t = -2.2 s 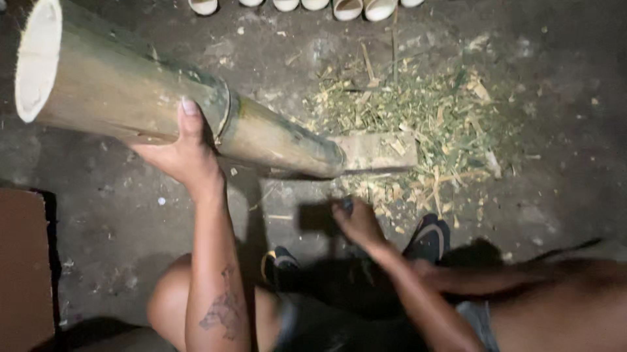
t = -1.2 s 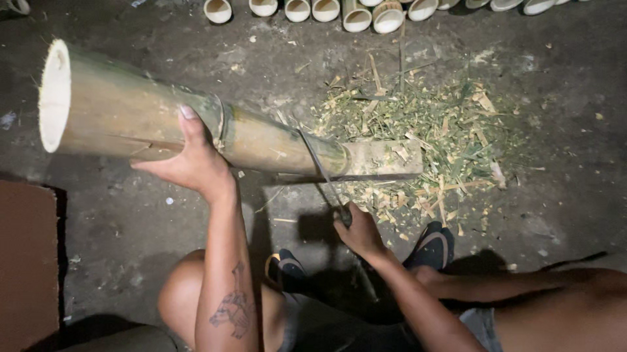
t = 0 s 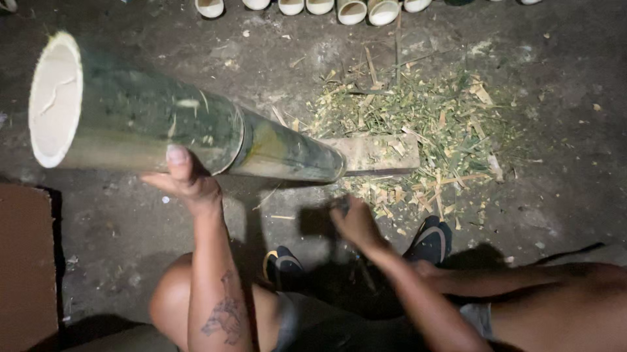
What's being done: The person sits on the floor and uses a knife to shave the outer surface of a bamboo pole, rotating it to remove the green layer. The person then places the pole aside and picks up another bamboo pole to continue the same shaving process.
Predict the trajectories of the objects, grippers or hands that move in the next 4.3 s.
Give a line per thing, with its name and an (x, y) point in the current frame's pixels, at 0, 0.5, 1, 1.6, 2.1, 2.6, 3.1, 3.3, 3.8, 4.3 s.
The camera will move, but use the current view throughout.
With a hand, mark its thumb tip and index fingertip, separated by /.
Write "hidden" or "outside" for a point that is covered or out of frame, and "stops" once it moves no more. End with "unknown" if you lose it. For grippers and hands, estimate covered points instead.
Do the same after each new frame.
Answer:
green bamboo pole: (196, 129) (196, 128) (197, 121) (191, 123) (182, 114) (196, 121) (192, 120) (183, 122) (188, 117) (192, 113)
long knife with dark handle: (337, 196) (349, 164) (344, 156) (324, 166) (309, 169) (338, 199) (346, 168) (340, 188) (344, 180) (341, 177)
left hand: (180, 156)/(136, 139) (177, 159)/(137, 143) (179, 161)/(138, 139) (173, 147)/(138, 134) (178, 125)/(126, 130) (182, 122)/(123, 129) (177, 116)/(120, 134) (186, 116)/(127, 131) (191, 112)/(131, 129) (251, 134)/(189, 137)
right hand: (336, 211)/(337, 207) (349, 203)/(355, 211) (350, 197)/(354, 205) (342, 214)/(347, 215) (330, 218)/(336, 218) (345, 210)/(347, 213) (345, 203)/(349, 206) (347, 207)/(351, 207) (355, 211)/(358, 213) (348, 218)/(355, 220)

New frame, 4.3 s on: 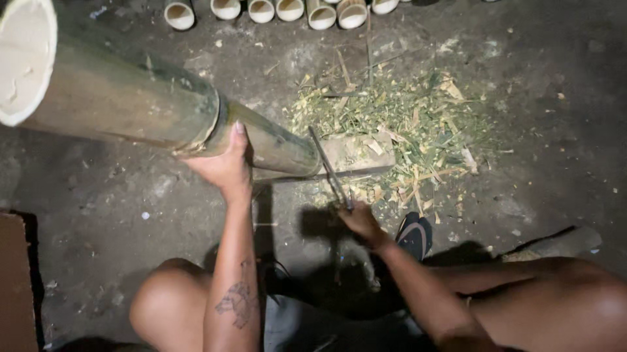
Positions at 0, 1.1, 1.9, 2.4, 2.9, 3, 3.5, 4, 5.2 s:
green bamboo pole: (176, 110) (331, 87) (306, 72) (340, 89) (208, 103) (198, 107) (195, 110) (199, 100) (190, 99)
long knife with dark handle: (329, 170) (361, 176) (336, 168) (339, 176) (335, 150) (337, 152) (328, 177) (330, 140) (343, 174)
left hand: (237, 128)/(175, 134) (255, 118)/(286, 119) (290, 140)/(261, 128) (360, 124)/(314, 45) (209, 100)/(150, 80) (207, 104)/(127, 96) (206, 107)/(148, 99) (203, 105)/(140, 99) (202, 100)/(138, 94)
right hand: (338, 210)/(345, 212) (357, 205)/(357, 213) (333, 196)/(340, 194) (334, 204)/(339, 206) (341, 201)/(349, 197) (342, 198)/(353, 192) (324, 198)/(330, 188) (331, 198)/(332, 193) (347, 207)/(351, 202)

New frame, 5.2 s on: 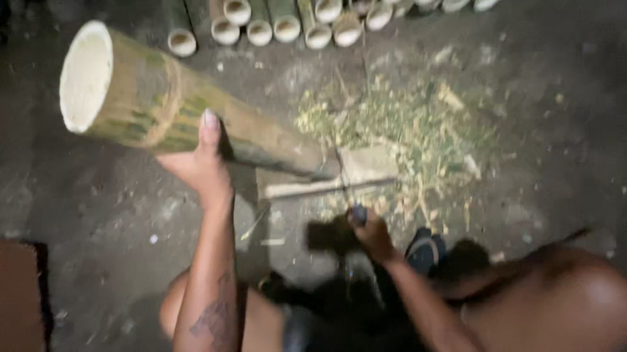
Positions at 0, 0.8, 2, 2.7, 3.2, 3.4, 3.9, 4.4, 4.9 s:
green bamboo pole: (201, 117) (197, 134) (204, 131) (205, 128) (205, 126) (203, 125) (191, 128) (199, 133) (196, 129)
long knife with dark handle: (346, 184) (327, 186) (302, 170) (308, 171) (317, 173) (322, 158) (327, 158) (332, 164) (322, 175)
left hand: (212, 118)/(154, 115) (210, 122)/(142, 130) (205, 122)/(159, 120) (195, 127)/(159, 120) (205, 128)/(162, 120) (206, 123)/(159, 117) (189, 127)/(147, 125) (193, 130)/(155, 125) (194, 123)/(145, 123)
right hand: (352, 216)/(356, 211) (324, 221)/(329, 209) (329, 223)/(334, 212) (325, 211)/(330, 212) (330, 211)/(333, 215) (323, 196)/(327, 198) (329, 191)/(328, 192) (334, 195)/(336, 198) (325, 201)/(330, 203)

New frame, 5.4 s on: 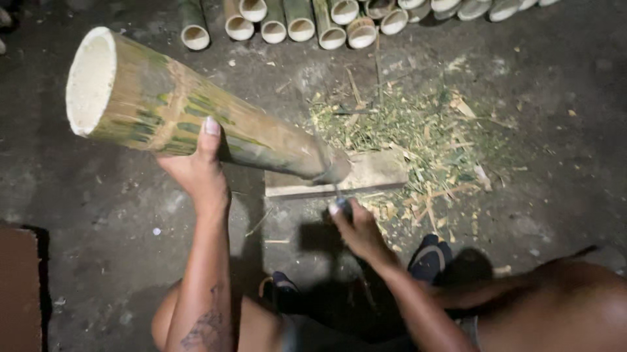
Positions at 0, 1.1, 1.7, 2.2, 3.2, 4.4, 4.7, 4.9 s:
green bamboo pole: (211, 125) (236, 110) (220, 148) (217, 153) (218, 149) (209, 151) stops
long knife with dark handle: (330, 176) (363, 186) (343, 200) (337, 202) (339, 186) (320, 194) (350, 171) (313, 178)
left hand: (211, 124)/(164, 116) (209, 128)/(179, 91) (200, 168)/(152, 151) (192, 160)/(151, 155) (185, 143)/(130, 147) (183, 133)/(122, 157) (177, 133)/(122, 157) (177, 129)/(118, 167)
right hand: (340, 209)/(346, 209) (361, 223)/(370, 220) (334, 213)/(340, 211) (337, 216)/(342, 211) (346, 213)/(347, 206) (331, 218)/(336, 207) (351, 203)/(356, 195) (335, 223)/(341, 209)

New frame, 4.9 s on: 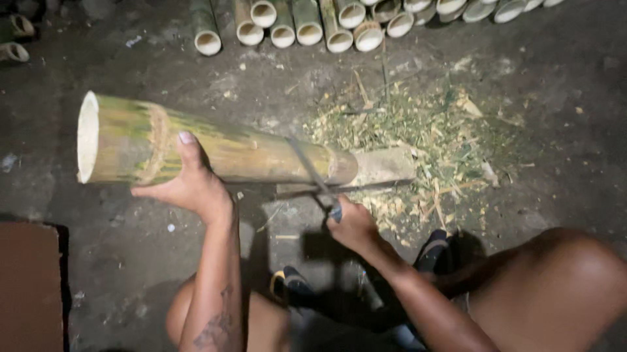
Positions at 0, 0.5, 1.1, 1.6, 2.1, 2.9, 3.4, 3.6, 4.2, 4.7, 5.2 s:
green bamboo pole: (216, 153) (214, 137) (229, 159) (220, 151) (213, 149) (206, 143) (206, 152) (202, 149) (203, 149) (203, 145) (213, 150)
long knife with dark handle: (313, 176) (360, 180) (279, 162) (297, 174) (301, 174) (336, 175) (346, 193) (274, 167) (341, 156) (358, 186) (340, 200)
left hand: (181, 132)/(126, 169) (193, 136)/(137, 123) (201, 189)/(159, 165) (202, 183)/(166, 168) (187, 174)/(147, 160) (176, 148)/(130, 151) (177, 157)/(131, 151) (175, 147)/(114, 159) (168, 141)/(113, 157) (179, 137)/(120, 144) (189, 162)/(123, 138)
right hand: (336, 220)/(341, 206) (365, 216)/(374, 214) (324, 226)/(332, 209) (327, 219)/(336, 219) (329, 219)/(334, 208) (332, 203)/(336, 203) (349, 204)/(355, 200) (319, 221)/(327, 213) (345, 198)/(354, 199) (364, 218)/(369, 221) (349, 217)/(358, 213)

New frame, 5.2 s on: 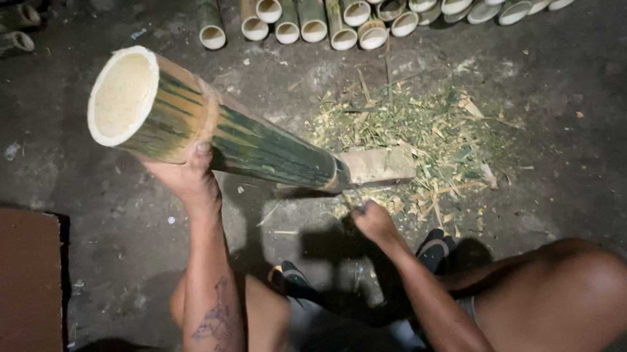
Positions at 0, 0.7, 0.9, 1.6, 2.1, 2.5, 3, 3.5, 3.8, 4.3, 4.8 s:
green bamboo pole: (225, 135) (217, 144) (219, 147) (231, 145) (210, 135) (206, 130) (209, 132) (206, 140) (203, 135) (209, 136) (220, 114)
long knife with dark handle: (345, 194) (283, 161) (336, 151) (341, 188) (331, 156) (348, 167) (327, 150) (347, 176) (328, 200) (351, 172) (354, 180)
left hand: (202, 145)/(134, 120) (187, 181)/(148, 163) (188, 183)/(157, 167) (200, 167)/(158, 154) (191, 154)/(142, 143) (181, 136)/(124, 124) (170, 129)/(95, 136) (172, 133)/(99, 139) (167, 125)/(104, 140) (172, 130)/(109, 135) (165, 146)/(115, 99)
right hand: (354, 210)/(362, 206) (326, 224)/(330, 214) (345, 198)/(348, 195) (345, 217)/(351, 216) (342, 213)/(347, 212) (343, 200)/(346, 199) (332, 198)/(337, 200) (347, 201)/(354, 195) (329, 207)/(336, 204) (350, 210)/(357, 209) (357, 219)/(364, 219)

